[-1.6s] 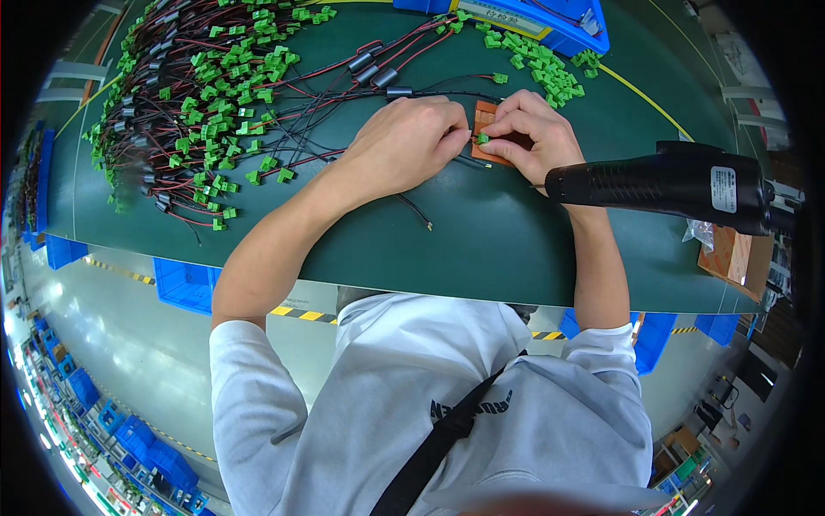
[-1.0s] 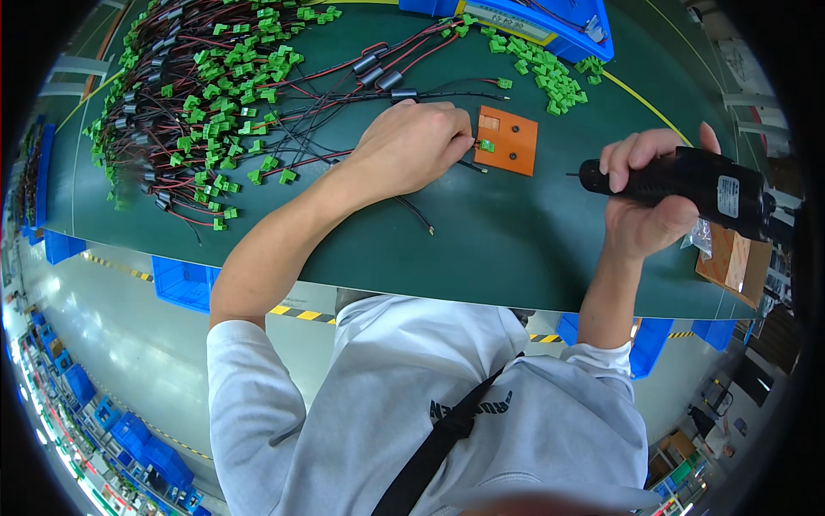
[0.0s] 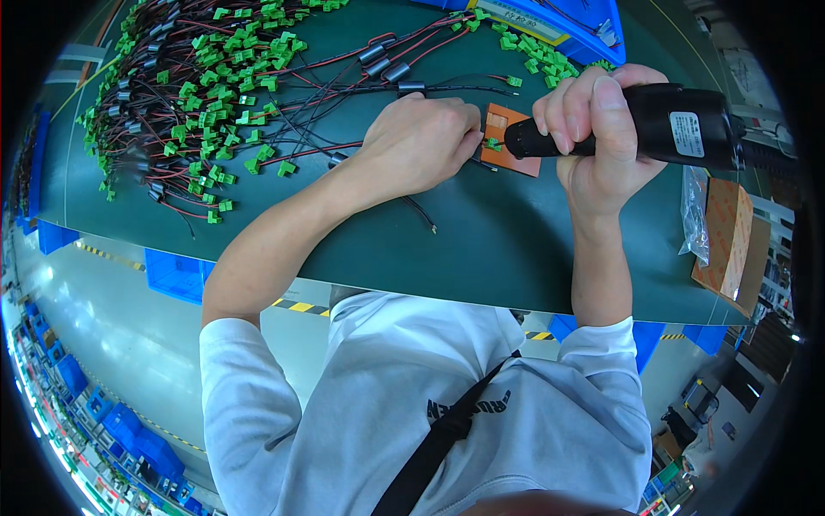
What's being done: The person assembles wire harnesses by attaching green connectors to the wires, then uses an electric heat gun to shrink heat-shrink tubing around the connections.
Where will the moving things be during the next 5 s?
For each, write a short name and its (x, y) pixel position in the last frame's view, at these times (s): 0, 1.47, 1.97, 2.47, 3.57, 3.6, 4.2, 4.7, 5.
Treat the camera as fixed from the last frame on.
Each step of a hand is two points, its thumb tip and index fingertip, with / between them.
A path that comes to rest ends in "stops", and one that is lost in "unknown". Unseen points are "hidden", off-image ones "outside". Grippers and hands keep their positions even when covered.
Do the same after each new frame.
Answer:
black electric screwdriver: (632, 126) (625, 99) (693, 98) (683, 234) stops
green connector: (492, 143) (488, 144) (487, 142) (497, 66) (484, 40) stops
red and black wire harness: (474, 154) (470, 153) (412, 126) (420, 64) (399, 70) stops
red and black wire harness: (336, 159) (336, 159) (336, 159) (336, 159) (453, 123) (453, 122) (453, 131) (464, 132) (466, 133)
left hand: (472, 134)/(463, 131) (470, 137)/(459, 132) (403, 139)/(405, 121) (424, 90)/(420, 57) (466, 130)/(451, 123) (467, 129)/(453, 123) (471, 132)/(460, 135) (475, 136)/(468, 135) (478, 134)/(469, 135)
right hand: (603, 90)/(616, 69) (568, 63)/(577, 49) (746, 113)/(692, 37) (523, 69)/(530, 52) (486, 138)/(491, 126) (487, 137)/(492, 126) (497, 134)/(495, 131) stops

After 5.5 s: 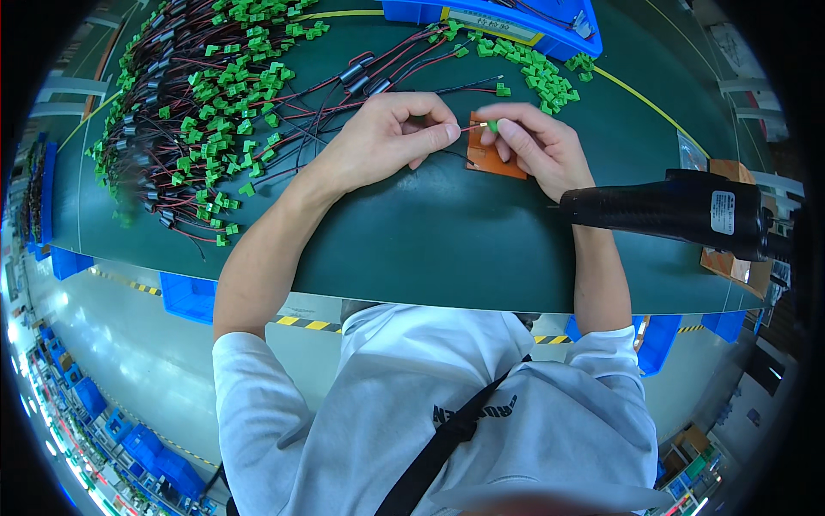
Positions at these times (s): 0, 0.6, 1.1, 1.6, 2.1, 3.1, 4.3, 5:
black electric screwdriver: (670, 210) (670, 210) (670, 210) (670, 210) (670, 210) (670, 210) (633, 135) (603, 119)
green connector: (492, 126) (471, 89) (524, 102) (505, 135) (492, 139) (479, 153) stops
red and black wire harness: (449, 134) (448, 158) (446, 152) (450, 149) (445, 147) (446, 154) (441, 154) (440, 155)
left hand: (458, 135)/(454, 139) (461, 160)/(457, 160) (462, 155)/(456, 155) (456, 148)/(453, 150) (455, 147)/(452, 148) (454, 152)/(447, 148) stops
right hand: (493, 134)/(482, 125) (480, 92)/(482, 77) (520, 119)/(515, 95) (507, 134)/(499, 118) (499, 148)/(490, 129) (486, 158)/(482, 141) (604, 94)/(618, 52) (547, 83)/(554, 66)

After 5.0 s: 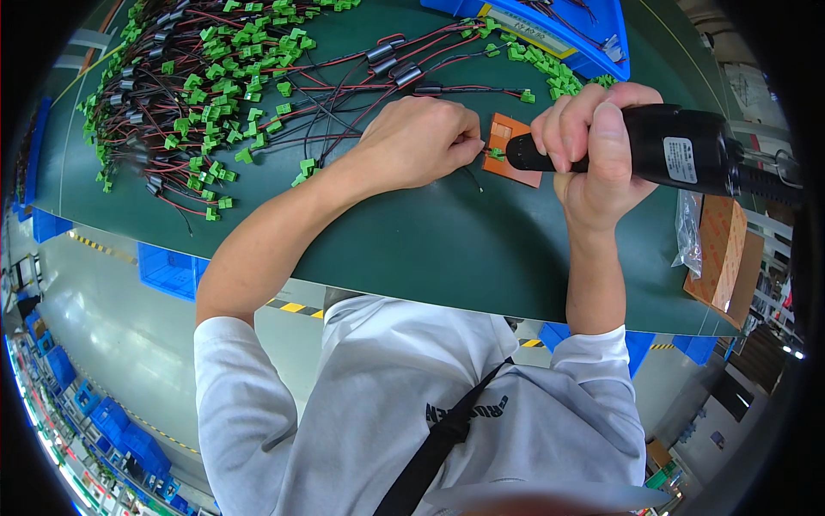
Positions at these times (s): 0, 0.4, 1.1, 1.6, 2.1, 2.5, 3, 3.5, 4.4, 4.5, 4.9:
black electric screwdriver: (629, 147) (631, 147) (627, 125) (620, 126) (680, 180) stops
green connector: (491, 50) (491, 50) (491, 50) (491, 50) (491, 50) (491, 50) (491, 50) (491, 50) (501, 90) (492, 66) (499, 82)
green connector: (496, 154) (497, 154) (495, 154) (494, 153) (515, 119) (513, 134) stops
red and black wire harness: (409, 77) (409, 77) (409, 77) (409, 77) (409, 77) (409, 77) (409, 77) (409, 77) (424, 84) (417, 73) (428, 80)
red and black wire harness: (470, 154) (470, 154) (470, 151) (466, 150) (472, 114) (443, 128) (453, 132) (453, 128) (444, 129) stops
bunch of wire harnesses: (388, 64) (388, 64) (388, 64) (388, 64) (388, 64) (391, 66) (392, 73) (393, 76) (405, 79) stops
left hand: (472, 146)/(461, 141) (472, 147)/(461, 142) (471, 145)/(460, 139) (472, 145)/(461, 138) (468, 120)/(475, 98) (427, 139)/(433, 120) (425, 141)/(439, 124) (428, 138)/(436, 126) (438, 116)/(437, 89) (438, 110)/(434, 79) (442, 119)/(433, 89)
right hand: (599, 108)/(607, 93) (590, 105)/(600, 88) (597, 92)/(602, 79) (584, 89)/(599, 79) (558, 90)/(554, 77) (517, 95)/(520, 81) (513, 98)/(503, 83) (514, 98)/(504, 84) (520, 62)/(510, 49) (522, 61)/(510, 46) (518, 65)/(503, 45)

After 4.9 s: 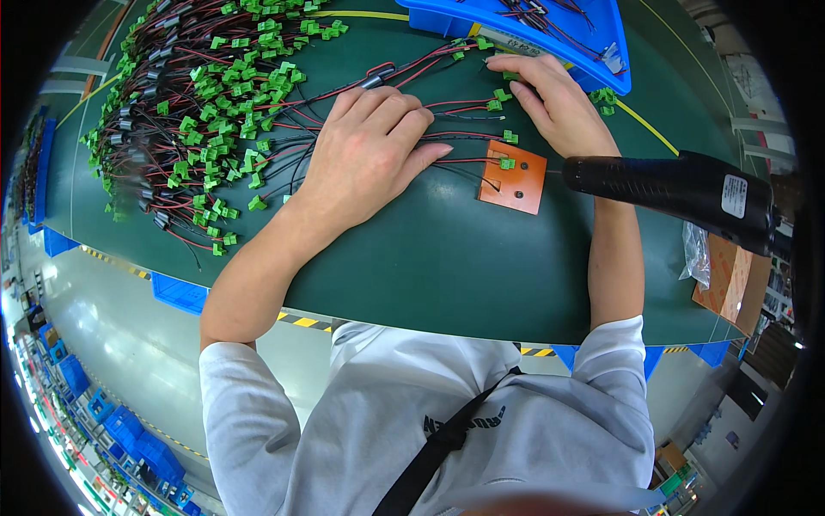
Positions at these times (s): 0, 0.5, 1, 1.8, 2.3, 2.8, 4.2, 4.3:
bunch of wire harnesses: (400, 114) (409, 117) (412, 116) (413, 114) (416, 121) (412, 115) stops
left hand: (436, 149)/(425, 119) (439, 153)/(428, 125) (439, 148)/(430, 110) (437, 151)/(421, 112) (437, 156)/(428, 120) (436, 155)/(429, 119) (434, 142)/(405, 101) (429, 134)/(405, 92)
right hand: (514, 84)/(497, 64) (510, 108)/(502, 92) (515, 107)/(508, 91) (513, 96)/(502, 81) (494, 108)/(486, 96) (498, 90)/(490, 82) (502, 83)/(497, 67) (503, 83)/(498, 67)

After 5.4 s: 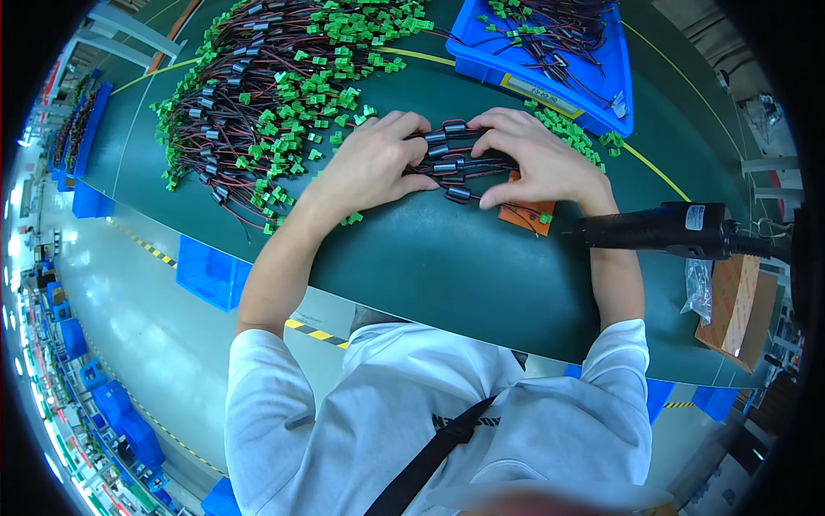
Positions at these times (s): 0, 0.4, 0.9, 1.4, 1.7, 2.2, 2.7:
left hand: (421, 186)/(411, 161) (415, 200)/(395, 191) (417, 189)/(416, 150) (416, 184)/(421, 154) (415, 182)/(424, 151) (419, 181)/(427, 152) (399, 181)/(406, 143)
right hand: (485, 199)/(485, 154) (471, 185)/(475, 158) (478, 181)/(481, 153) (479, 185)/(474, 136) (477, 184)/(472, 123) (464, 192)/(461, 127) (483, 183)/(487, 156)

